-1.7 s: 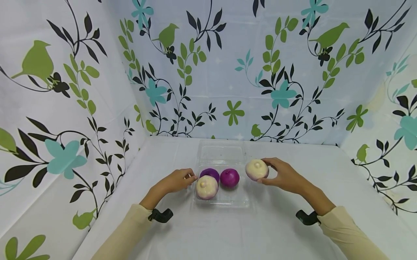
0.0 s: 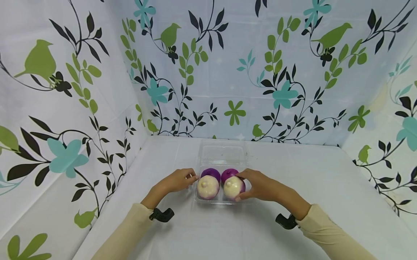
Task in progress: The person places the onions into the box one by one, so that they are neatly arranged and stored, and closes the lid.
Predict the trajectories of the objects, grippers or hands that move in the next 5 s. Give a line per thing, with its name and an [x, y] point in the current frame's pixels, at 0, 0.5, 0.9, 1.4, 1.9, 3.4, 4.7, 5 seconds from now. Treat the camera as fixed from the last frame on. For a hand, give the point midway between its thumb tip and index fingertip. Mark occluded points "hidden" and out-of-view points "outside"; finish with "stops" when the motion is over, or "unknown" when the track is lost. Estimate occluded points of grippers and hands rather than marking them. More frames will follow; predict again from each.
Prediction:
clear plastic hinged box lid: [223, 152] [223, 152] [223, 152] [223, 152] [223, 152] [225, 140] [224, 173] [223, 181]
left hand: [194, 179] [194, 179] [194, 179] [191, 170] [193, 153] [196, 141] [187, 188] [185, 193]
right hand: [232, 188] [228, 188] [230, 185] [240, 170] [250, 152] [252, 143] [254, 193] [252, 199]

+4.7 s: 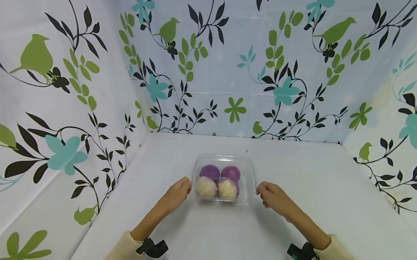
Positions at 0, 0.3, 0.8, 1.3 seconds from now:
right hand: [254, 191] [252, 197] stops

